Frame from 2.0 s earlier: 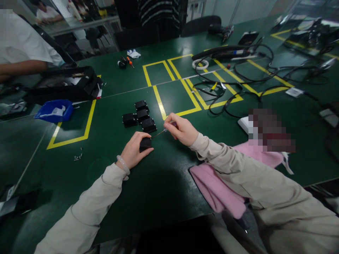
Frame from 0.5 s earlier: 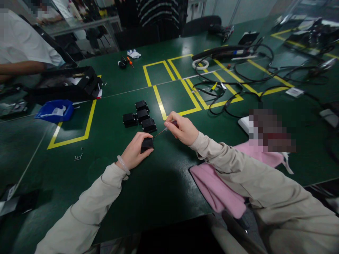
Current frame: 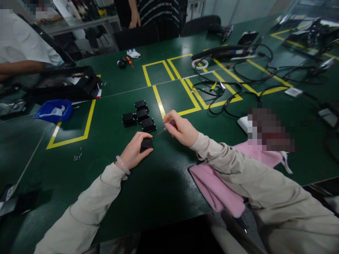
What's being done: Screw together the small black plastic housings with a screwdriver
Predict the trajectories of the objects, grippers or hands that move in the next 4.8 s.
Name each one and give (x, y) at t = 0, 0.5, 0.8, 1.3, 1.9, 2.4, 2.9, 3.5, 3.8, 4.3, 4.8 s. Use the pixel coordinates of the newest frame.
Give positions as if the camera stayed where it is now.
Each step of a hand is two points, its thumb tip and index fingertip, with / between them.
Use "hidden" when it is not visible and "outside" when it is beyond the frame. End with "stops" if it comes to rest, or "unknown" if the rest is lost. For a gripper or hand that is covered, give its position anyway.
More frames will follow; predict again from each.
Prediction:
small purple-handled screwdriver: (167, 127) (168, 128) (168, 128) (168, 127) hidden hidden (159, 123) (182, 112) (179, 117) (178, 119) (170, 110)
left hand: (151, 147)/(152, 138) (151, 147)/(152, 138) (151, 148)/(152, 138) (152, 147)/(153, 138) (151, 149)/(152, 138) (152, 139)/(149, 138) (152, 137)/(151, 134) (138, 131)/(136, 131) (74, 147)/(71, 149) (78, 149)/(76, 148) (83, 144)/(84, 144)
right hand: (165, 125)/(165, 124) (162, 127)/(166, 129) (162, 127)/(166, 129) (163, 125)/(166, 128) (139, 122)/(144, 121) (143, 123)/(147, 120) (149, 114)/(153, 114) (179, 100)/(185, 108) (174, 107)/(182, 113) (174, 109)/(180, 115) (176, 111)/(173, 109)

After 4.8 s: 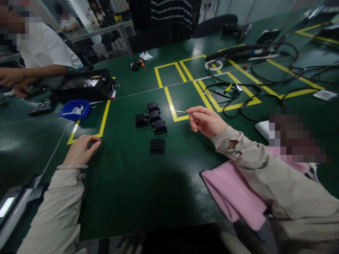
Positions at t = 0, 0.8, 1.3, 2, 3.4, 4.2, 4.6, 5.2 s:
small purple-handled screwdriver: (185, 112) (170, 124) (166, 128) (191, 115) (190, 114) (190, 112) (179, 112) (180, 113)
black plastic housing cover: (157, 145) (161, 145) (172, 144) (188, 119) (188, 119) (186, 123) (182, 132) (181, 132)
black plastic housing base: (157, 151) (162, 151) (163, 147) (169, 140) (170, 139) (169, 143) (166, 147) (166, 147)
left hand: (100, 141)/(100, 142) (160, 152)/(159, 142) (164, 149)/(167, 139) (165, 145)/(166, 135) (165, 145)/(166, 134) (164, 150)/(164, 139) (162, 152)/(162, 142) (162, 153)/(162, 143)
right hand: (191, 114)/(188, 111) (171, 146)/(168, 136) (171, 150)/(167, 139) (189, 123)/(185, 114) (188, 124)/(188, 115) (181, 134)/(185, 120) (179, 139)/(178, 129) (179, 139)/(177, 129)

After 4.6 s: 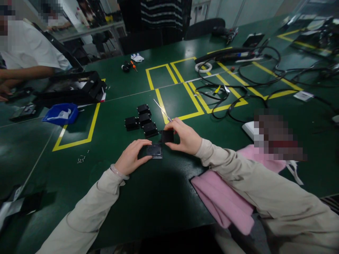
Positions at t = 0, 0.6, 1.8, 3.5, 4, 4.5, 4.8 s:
black plastic housing base: (154, 151) (155, 151) (157, 149) hidden hidden (21, 210) (21, 210)
left hand: (152, 156)/(152, 145) (151, 157)/(151, 146) (159, 156)/(163, 147) unknown

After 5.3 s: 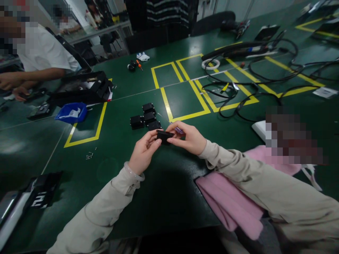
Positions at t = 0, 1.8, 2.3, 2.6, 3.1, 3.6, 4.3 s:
small purple-handled screwdriver: (175, 128) (174, 128) (174, 129) (175, 125) (179, 123) (179, 122) (180, 119)
black plastic housing with screws: (137, 122) (137, 122) (137, 122) (137, 122) (137, 122) (136, 121) (146, 148)
right hand: (167, 141)/(168, 133) (167, 142)/(171, 132) (166, 141)/(171, 132) (168, 135)/(171, 130) (172, 129)/(175, 126) (173, 127)/(175, 125) (175, 120)/(174, 120)

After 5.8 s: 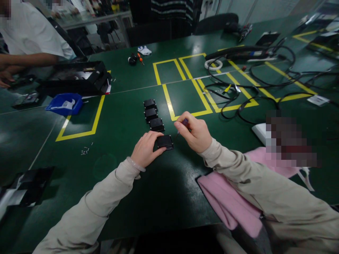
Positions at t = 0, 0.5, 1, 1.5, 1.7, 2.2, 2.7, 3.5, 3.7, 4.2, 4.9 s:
small purple-handled screwdriver: (184, 123) (179, 128) (180, 128) (183, 129) (184, 131) (185, 130) stops
left hand: (165, 147)/(163, 136) (165, 148)/(165, 137) (165, 146)/(168, 135) (164, 146)/(169, 136) stops
right hand: (174, 123)/(178, 128) (174, 127)/(171, 125) (177, 125)/(174, 126) (181, 124)/(176, 124) (179, 123)/(178, 125) (181, 122)/(180, 123) (183, 123)/(178, 122) (183, 122)/(180, 122) stops

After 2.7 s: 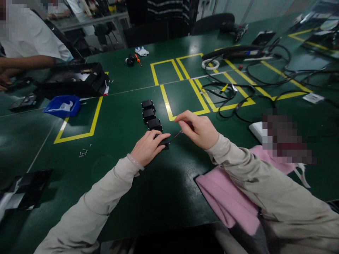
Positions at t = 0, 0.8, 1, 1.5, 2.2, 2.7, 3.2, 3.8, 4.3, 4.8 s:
right hand: (180, 123)/(175, 123) (180, 122)/(177, 123) (178, 122)/(180, 124) (181, 121)/(178, 122) (180, 122)/(179, 123) (182, 122)/(178, 122) (180, 123)/(183, 126) (178, 123)/(179, 127) stops

